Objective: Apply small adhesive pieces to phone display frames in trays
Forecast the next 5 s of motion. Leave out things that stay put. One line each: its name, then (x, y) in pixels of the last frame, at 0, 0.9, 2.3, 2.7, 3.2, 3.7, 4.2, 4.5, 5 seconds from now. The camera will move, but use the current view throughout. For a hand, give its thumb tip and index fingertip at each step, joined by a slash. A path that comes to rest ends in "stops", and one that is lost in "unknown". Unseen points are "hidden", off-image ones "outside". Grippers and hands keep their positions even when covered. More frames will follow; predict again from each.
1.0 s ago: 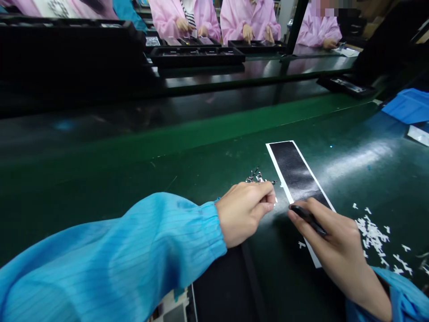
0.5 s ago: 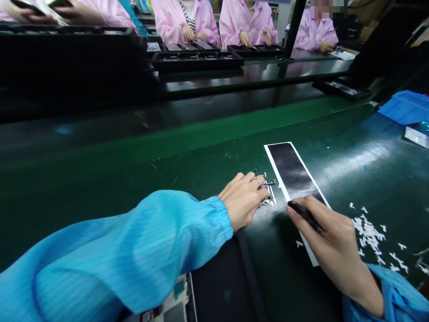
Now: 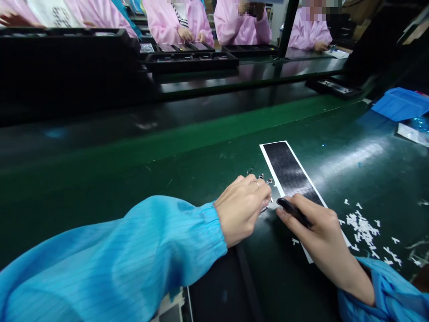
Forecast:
black tweezers: (294, 212) (323, 210) (381, 279) (408, 252) (391, 303) outside (390, 240) (392, 229) (388, 229)
small thin flex cable: (268, 205) (289, 196) (343, 314) (320, 290) (328, 273) hidden hidden hidden hidden
left hand: (266, 198)/(267, 208) (279, 182)/(284, 184) (339, 310)/outside (337, 293)/(318, 289) (346, 283)/(321, 277) (305, 280)/(311, 310) (308, 260)/(318, 255) (304, 252)/(316, 247) (304, 253)/(317, 250)
right hand: (283, 211)/(281, 217) (292, 213)/(294, 228) (339, 307)/(336, 316) (370, 245)/(368, 249) (342, 290)/(335, 299) (378, 309)/(368, 298) (352, 237)/(349, 234) (357, 225)/(353, 224) (353, 222)/(353, 223)

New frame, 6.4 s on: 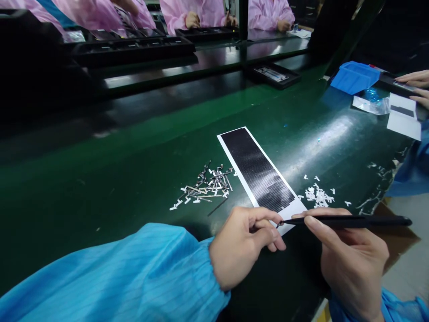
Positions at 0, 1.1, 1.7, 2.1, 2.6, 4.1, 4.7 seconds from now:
black tweezers: (349, 221) (349, 221) (346, 220) (347, 220) (346, 221) hidden outside
small thin flex cable: (279, 224) (279, 226) (279, 228) (279, 227) (279, 227) outside hidden
left hand: (277, 232)/(286, 227) (278, 232)/(285, 231) (279, 229)/(287, 233) (279, 229)/(288, 233) (283, 230)/(287, 236) outside (69, 313)/outside

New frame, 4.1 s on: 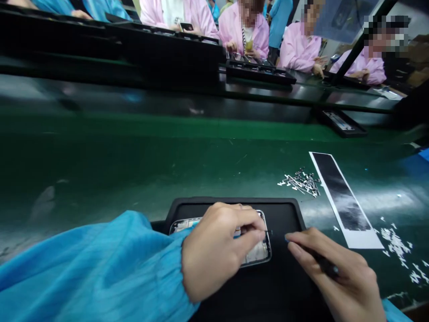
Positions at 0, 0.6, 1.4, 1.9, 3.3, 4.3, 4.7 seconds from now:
black tweezers: (320, 260) (263, 277) (262, 275) hidden hidden hidden hidden
left hand: (265, 229)/(265, 244) (243, 207)/(241, 222) (240, 205)/(238, 221) (240, 203)/(241, 221) (239, 204)/(239, 224) stops
right hand: (294, 250)/(286, 245) (270, 242)/(254, 240) (267, 246)/(249, 240) (254, 259)/(248, 239) (259, 249)/(250, 243) (258, 240)/(253, 242) (258, 238)/(252, 240)

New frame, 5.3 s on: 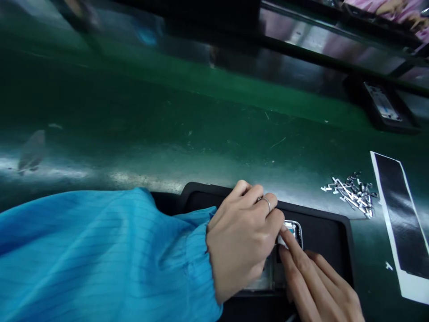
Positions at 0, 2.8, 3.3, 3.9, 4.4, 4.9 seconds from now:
black tweezers: (292, 318) hidden outside outside (324, 312) (285, 296)
black tray with phone display frame: (267, 267) (191, 223) hidden hidden hidden hidden
white sheet of black adhesive strips: (401, 220) (401, 220) (401, 220) (401, 220) outside (411, 197)
left hand: (275, 215)/(268, 235) (121, 170)/(150, 165) unknown

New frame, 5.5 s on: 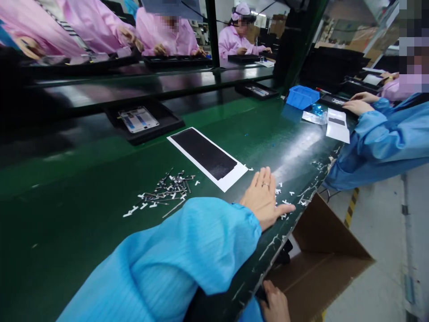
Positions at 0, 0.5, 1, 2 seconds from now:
black tweezers: hidden hidden (356, 239) (253, 116)
white sheet of black adhesive strips: (206, 157) (206, 157) (213, 158) (221, 79)
open cardboard box: (318, 264) (314, 259) (303, 246) hidden
left hand: (296, 208)/(273, 176) (342, 278)/(325, 220) (180, 143)/(173, 137) (175, 65)/(166, 66)

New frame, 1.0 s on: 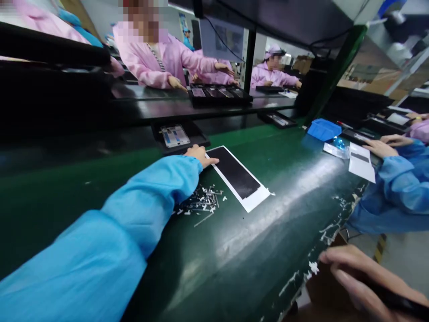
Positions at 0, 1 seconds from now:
black tweezers: (392, 297) (286, 150)
white sheet of black adhesive strips: (237, 176) (266, 120)
left hand: (212, 158)/(207, 153) (235, 108)/(228, 108)
right hand: (339, 271)/(330, 259) (263, 149)/(275, 163)

